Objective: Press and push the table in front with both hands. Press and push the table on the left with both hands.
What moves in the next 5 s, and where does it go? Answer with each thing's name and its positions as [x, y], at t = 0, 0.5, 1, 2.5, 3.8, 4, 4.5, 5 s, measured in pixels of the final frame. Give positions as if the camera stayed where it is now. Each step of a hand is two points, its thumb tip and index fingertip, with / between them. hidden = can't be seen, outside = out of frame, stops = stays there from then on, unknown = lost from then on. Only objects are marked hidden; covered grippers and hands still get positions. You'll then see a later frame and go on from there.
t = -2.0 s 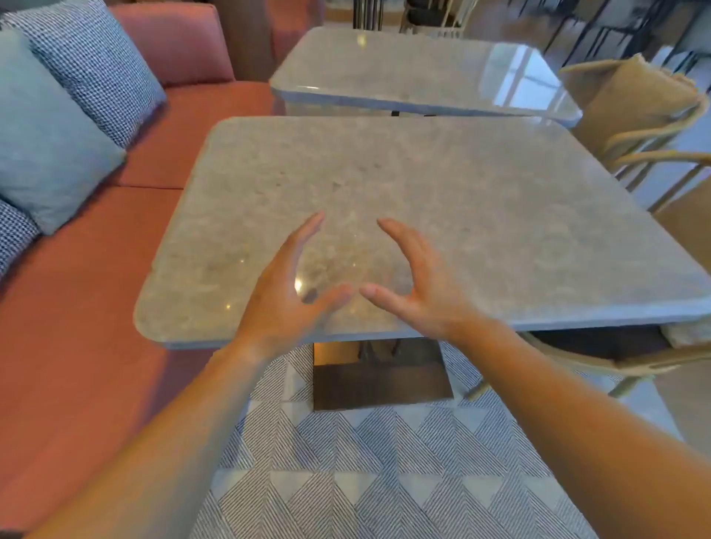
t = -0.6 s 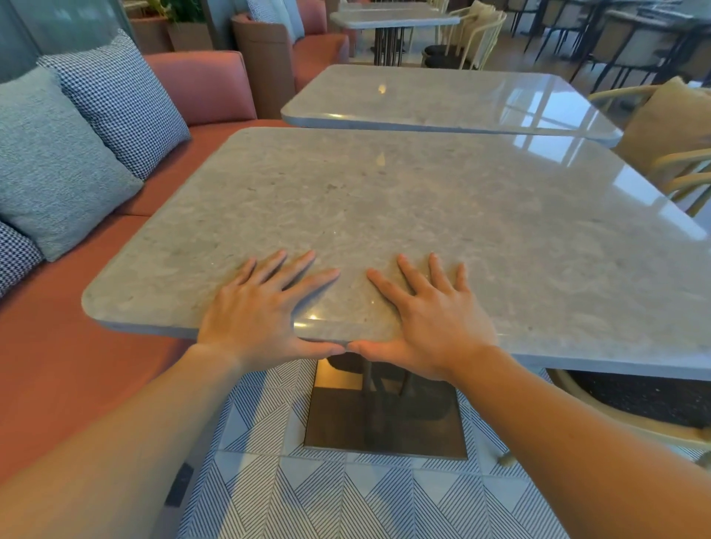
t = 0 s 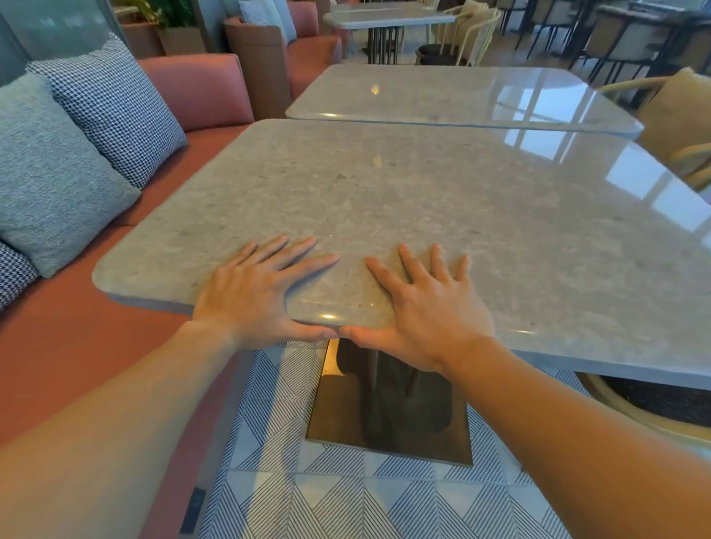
grey marble-top table: [411, 217] [407, 210] [423, 210] [411, 223] stops
left hand: [338, 333]/[339, 249] [329, 329]/[332, 247] [519, 356]/[532, 272] unknown
right hand: [344, 328]/[369, 249] [341, 324]/[367, 253] [579, 368]/[577, 294] outside unknown

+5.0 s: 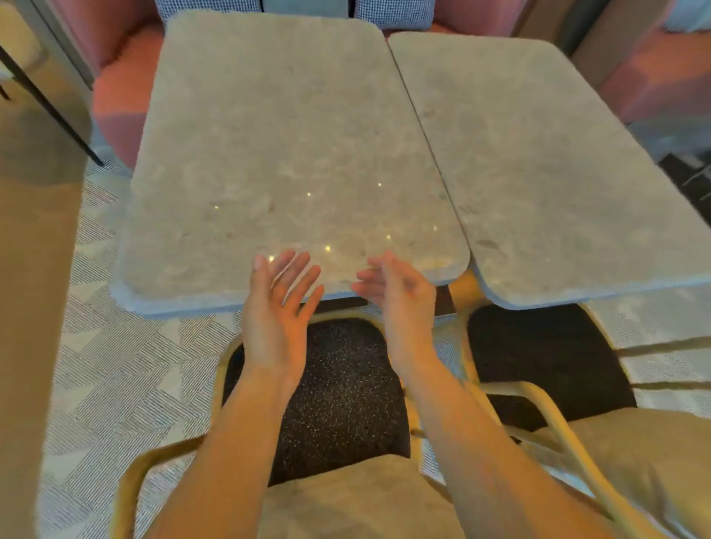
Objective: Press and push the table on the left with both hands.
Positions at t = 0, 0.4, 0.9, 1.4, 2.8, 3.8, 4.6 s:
grey marble-top table: [287, 144] [280, 155] [281, 150] [289, 169] [303, 173] hidden hidden
left hand: [262, 254]/[296, 253] [243, 266]/[254, 272] [253, 265]/[249, 268] [255, 299]/[250, 301] [245, 281]/[253, 293] unknown
right hand: [381, 256]/[365, 264] [407, 253]/[395, 263] [406, 256]/[402, 252] [412, 285]/[410, 282] [435, 266]/[420, 273] unknown

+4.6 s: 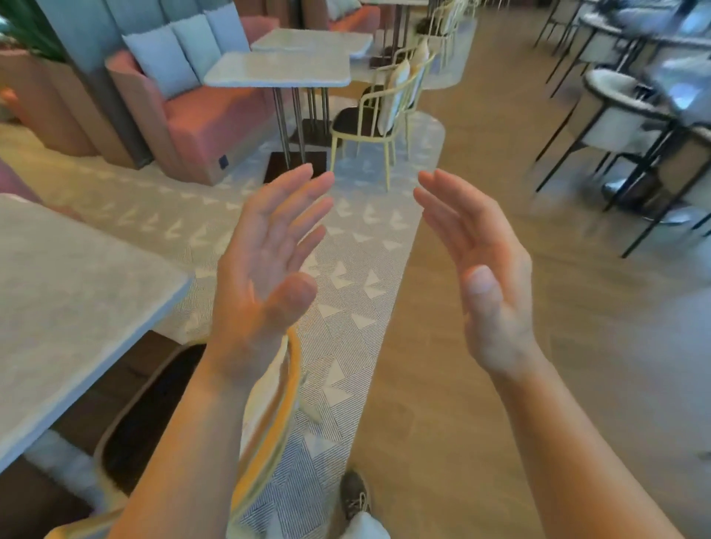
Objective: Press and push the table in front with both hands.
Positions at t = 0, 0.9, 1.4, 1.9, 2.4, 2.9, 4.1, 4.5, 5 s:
left hand: [313, 259]/[313, 168] outside outside outside outside outside outside [225, 35]/[232, 37] [242, 74]/[246, 70]
right hand: [463, 247]/[430, 185] [509, 7]/[498, 13] outside outside outside outside outside/[242, 2] [236, 34]/[246, 38] [241, 76]/[252, 73]

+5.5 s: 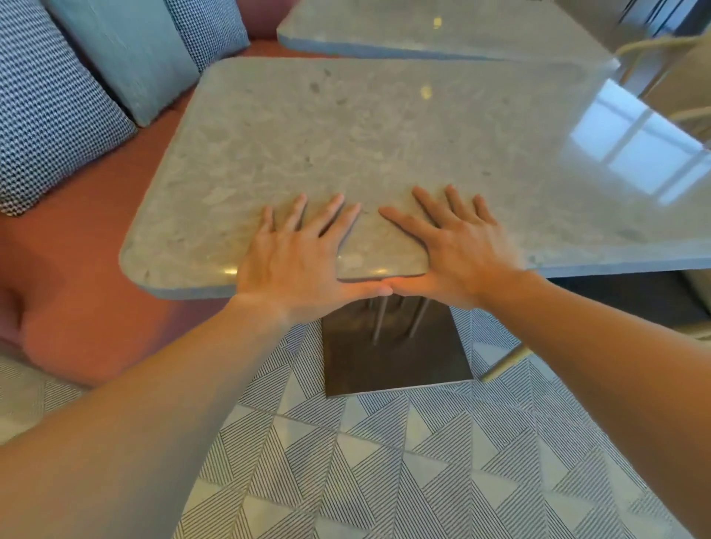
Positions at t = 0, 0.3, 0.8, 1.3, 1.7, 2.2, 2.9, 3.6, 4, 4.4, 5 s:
grey marble-top table: [428, 156] [415, 146] [390, 136] [384, 134] [393, 136] [399, 135] [409, 133] [413, 131] [401, 147] stops
left hand: [393, 285]/[357, 198] [339, 255]/[324, 175] [280, 217]/[287, 145] [271, 209]/[279, 141] [433, 242]/[446, 167] [451, 242]/[473, 158] [471, 233]/[480, 157] [507, 182]/[481, 152] outside unknown
right hand: [377, 280]/[380, 200] [331, 249]/[347, 180] [271, 206]/[306, 155] [263, 204]/[301, 153] [456, 228]/[472, 177] [472, 236]/[484, 183] [491, 222]/[495, 173] [505, 189]/[502, 169] outside unknown

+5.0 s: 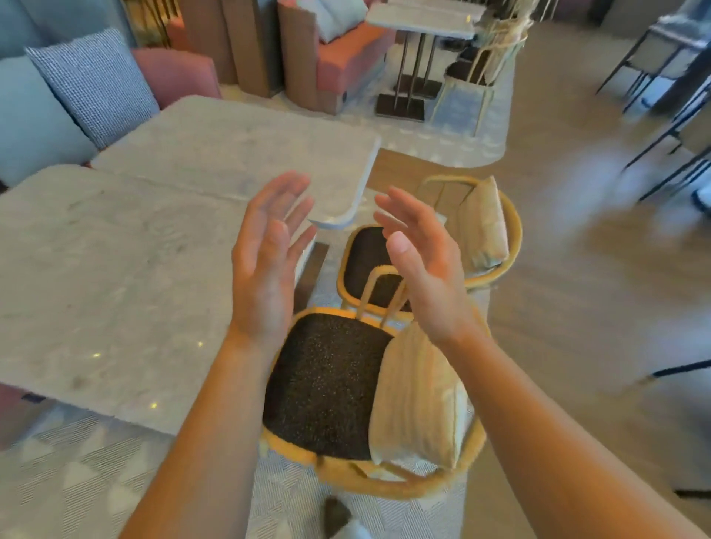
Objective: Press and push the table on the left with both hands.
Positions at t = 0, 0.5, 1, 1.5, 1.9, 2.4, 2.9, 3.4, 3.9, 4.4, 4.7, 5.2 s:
grey marble-top table: [128, 278] [128, 278] [128, 278] [128, 278] [128, 278] [150, 286] [163, 278] [203, 277] [234, 270] [370, 175] stops
left hand: [291, 211]/[295, 172] [496, 140]/[460, 112] [524, 131]/[471, 117] [341, 162]/[299, 170] [290, 224]/[264, 223] [254, 316]/[253, 320] [256, 315]/[248, 318] [281, 321]/[274, 325] [290, 324]/[284, 325] [387, 175]/[340, 194] [482, 119]/[437, 114] [650, 57]/[611, 45]
right hand: [387, 225]/[386, 187] [542, 133]/[486, 125] [523, 112]/[451, 116] [349, 149]/[306, 165] [303, 200]/[271, 215] [289, 255]/[285, 269] [287, 254]/[281, 260] [308, 260]/[301, 266] [315, 260]/[308, 266] [385, 163]/[355, 172] [456, 128]/[422, 118] [651, 66]/[607, 64]

